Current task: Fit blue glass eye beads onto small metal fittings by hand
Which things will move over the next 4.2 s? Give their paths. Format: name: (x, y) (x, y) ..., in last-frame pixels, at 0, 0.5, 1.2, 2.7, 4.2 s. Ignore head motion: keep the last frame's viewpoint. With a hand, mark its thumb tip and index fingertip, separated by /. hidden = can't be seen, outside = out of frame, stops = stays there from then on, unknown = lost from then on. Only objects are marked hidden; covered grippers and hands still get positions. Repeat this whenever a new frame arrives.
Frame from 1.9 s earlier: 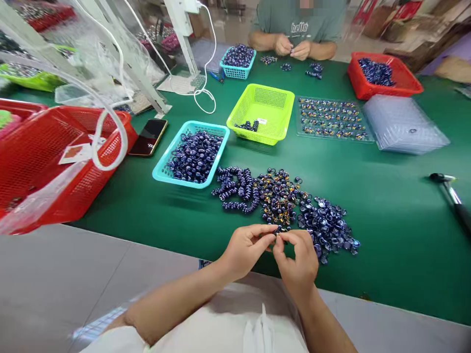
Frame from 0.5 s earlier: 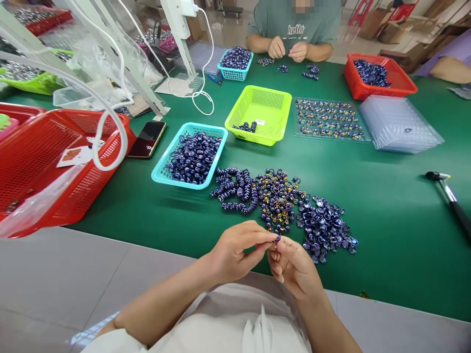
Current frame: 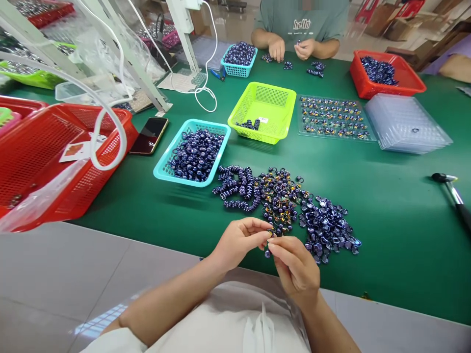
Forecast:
blue eye bead on metal fitting: (268, 249) (275, 245) (274, 244) (272, 240) (270, 235)
left hand: (274, 235)/(272, 231) (274, 241)/(278, 237) (270, 241)/(279, 240) (273, 238)/(274, 234) (272, 232)/(271, 228)
right hand: (280, 255)/(272, 250) (285, 249)/(280, 244) (283, 247)/(277, 242) (312, 237)/(307, 234) (277, 239)/(276, 232)

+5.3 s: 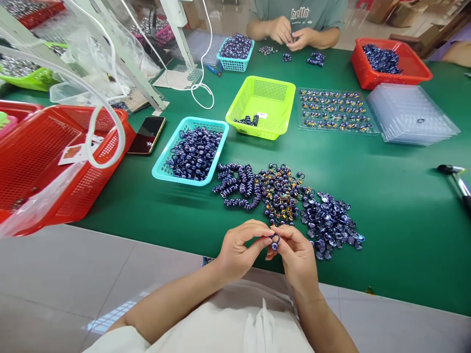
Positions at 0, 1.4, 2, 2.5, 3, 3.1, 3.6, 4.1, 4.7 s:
blue eye bead on metal fitting: (274, 242) (274, 253) (198, 169) hidden hidden hidden hidden hidden hidden
blue eye bead on metal fitting: hidden hidden hidden (282, 226) (283, 228) (283, 231) (271, 246) (269, 246) (273, 242)
left hand: (271, 239)/(277, 238) (275, 259)/(284, 234) (196, 174)/(196, 165) (251, 215)/(261, 208) (270, 230)/(281, 224) (272, 230)/(283, 223) (276, 240)/(276, 236) (273, 246)/(271, 241) (271, 243)/(269, 239)
right hand: (276, 240)/(271, 231) (274, 250)/(268, 243) (275, 236)/(275, 211) (287, 232)/(284, 226) (289, 234)/(285, 235) (290, 238)/(285, 237) (281, 254)/(270, 251) (273, 251)/(269, 239) (274, 248)/(274, 241)

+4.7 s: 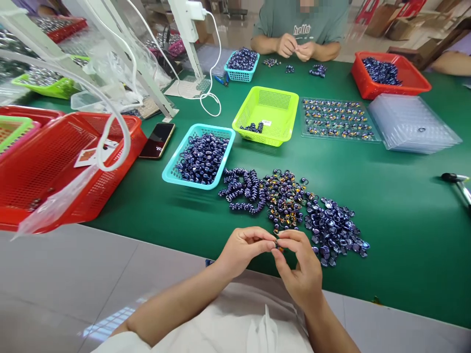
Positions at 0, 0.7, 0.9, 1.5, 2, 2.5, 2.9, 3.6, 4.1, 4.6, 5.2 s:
dark blue ring bead: hidden (224, 212) (223, 212) (271, 236) (274, 242) (276, 242) (276, 242) (275, 244) (275, 237) hidden hidden
left hand: (276, 246)/(274, 243) (234, 211)/(236, 204) (234, 213)/(234, 207) (272, 244)/(273, 234) (274, 247)/(279, 239) (274, 246)/(282, 239) (277, 247)/(284, 240) (276, 250)/(283, 242) (278, 243)/(280, 235) (276, 238)/(278, 234) (276, 236)/(277, 234)
right hand: (278, 252)/(279, 245) (280, 252)/(275, 254) (280, 251)/(277, 253) (279, 256)/(276, 253) (282, 246)/(280, 251) (281, 244)/(278, 247) (280, 242)/(280, 244) (279, 245)/(279, 250) (279, 239)/(281, 244) (282, 243)/(281, 239) (283, 247)/(280, 240)

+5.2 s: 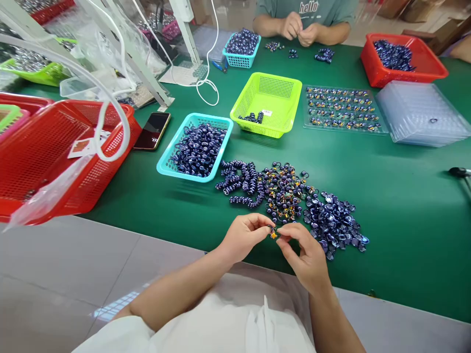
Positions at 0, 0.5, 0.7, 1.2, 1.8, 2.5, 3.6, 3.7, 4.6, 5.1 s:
blue eye bead on metal fitting: (274, 233) (277, 235) (277, 238) (272, 240) (274, 241) (279, 238) (272, 245) stops
left hand: (273, 231)/(274, 228) (277, 233)/(278, 229) (276, 237)/(283, 235) (277, 235)/(277, 234) (272, 242)/(283, 242) (266, 233)/(270, 230) (270, 242)/(279, 237) (270, 241)/(278, 237) (271, 242)/(278, 238) (274, 242)/(279, 242)
right hand: (281, 241)/(278, 235) (283, 242)/(278, 237) (282, 241)/(281, 245) (284, 238)/(283, 242) (278, 239)/(276, 247) (278, 243)/(279, 242) (281, 247)/(276, 241) (281, 247)/(276, 242) (280, 244)/(276, 243) (280, 243)/(277, 246)

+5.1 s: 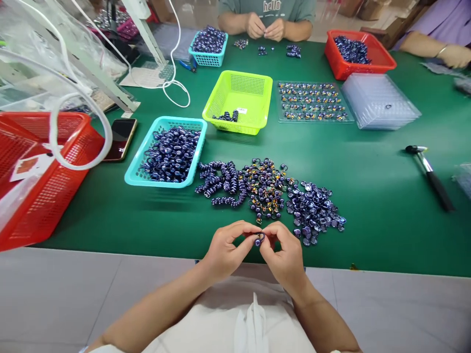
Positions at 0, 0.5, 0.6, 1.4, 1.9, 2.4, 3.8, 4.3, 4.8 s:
blue eye bead on metal fitting: (258, 240) (254, 223) (254, 221) (254, 225) (252, 224) (257, 228) (260, 245) (260, 249) (262, 253)
blue bead cap: hidden hidden hidden (267, 228) (266, 228) (262, 230) (261, 237) (259, 242) (260, 245)
left hand: (258, 237)/(264, 236) (259, 221)/(261, 216) (260, 221)/(262, 217) (257, 224)/(258, 220) (254, 221)/(254, 218) (257, 225)/(256, 221) (257, 238)/(267, 235) (258, 247)/(258, 243) (265, 268)/(271, 231)
right hand: (265, 237)/(262, 240) (297, 225)/(298, 224) (295, 222)/(297, 223) (266, 233)/(263, 219) (267, 234)/(263, 223) (266, 234)/(264, 231) (261, 237)/(257, 231) (260, 246)/(249, 236) (261, 250)/(254, 245)

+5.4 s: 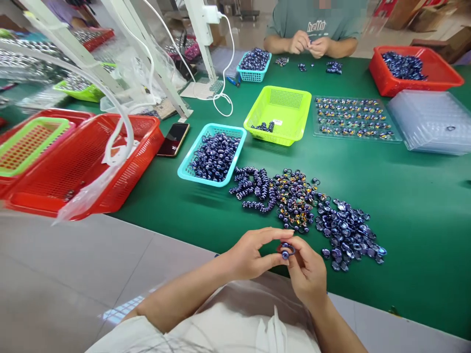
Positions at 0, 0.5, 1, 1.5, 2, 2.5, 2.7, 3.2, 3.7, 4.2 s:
blue eye bead on metal fitting: (285, 252) (221, 178) hidden hidden hidden hidden hidden hidden hidden hidden
blue eye bead on metal fitting: hidden hidden (296, 230) (295, 240) (292, 250) (280, 261) (277, 255) (279, 252) (283, 249) (286, 248)
dark blue ring bead: hidden hidden hidden hidden hidden hidden hidden hidden (233, 212) (256, 226)
left hand: (287, 262)/(296, 236) (224, 181)/(225, 172) (259, 211)/(267, 200) (288, 241)/(294, 231) (291, 254)/(293, 251) (283, 267)/(283, 268) (277, 252)/(278, 248) (243, 207)/(250, 202) (240, 209)/(246, 204) (256, 231)/(264, 217)
right hand: (287, 252)/(281, 242) (280, 242)/(281, 217) (299, 233)/(295, 227) (300, 245)/(298, 238) (284, 263)/(287, 240) (285, 266)/(276, 259) (286, 260)/(279, 258) (287, 254)/(280, 252) (289, 251)/(285, 253) (292, 252)/(288, 251)

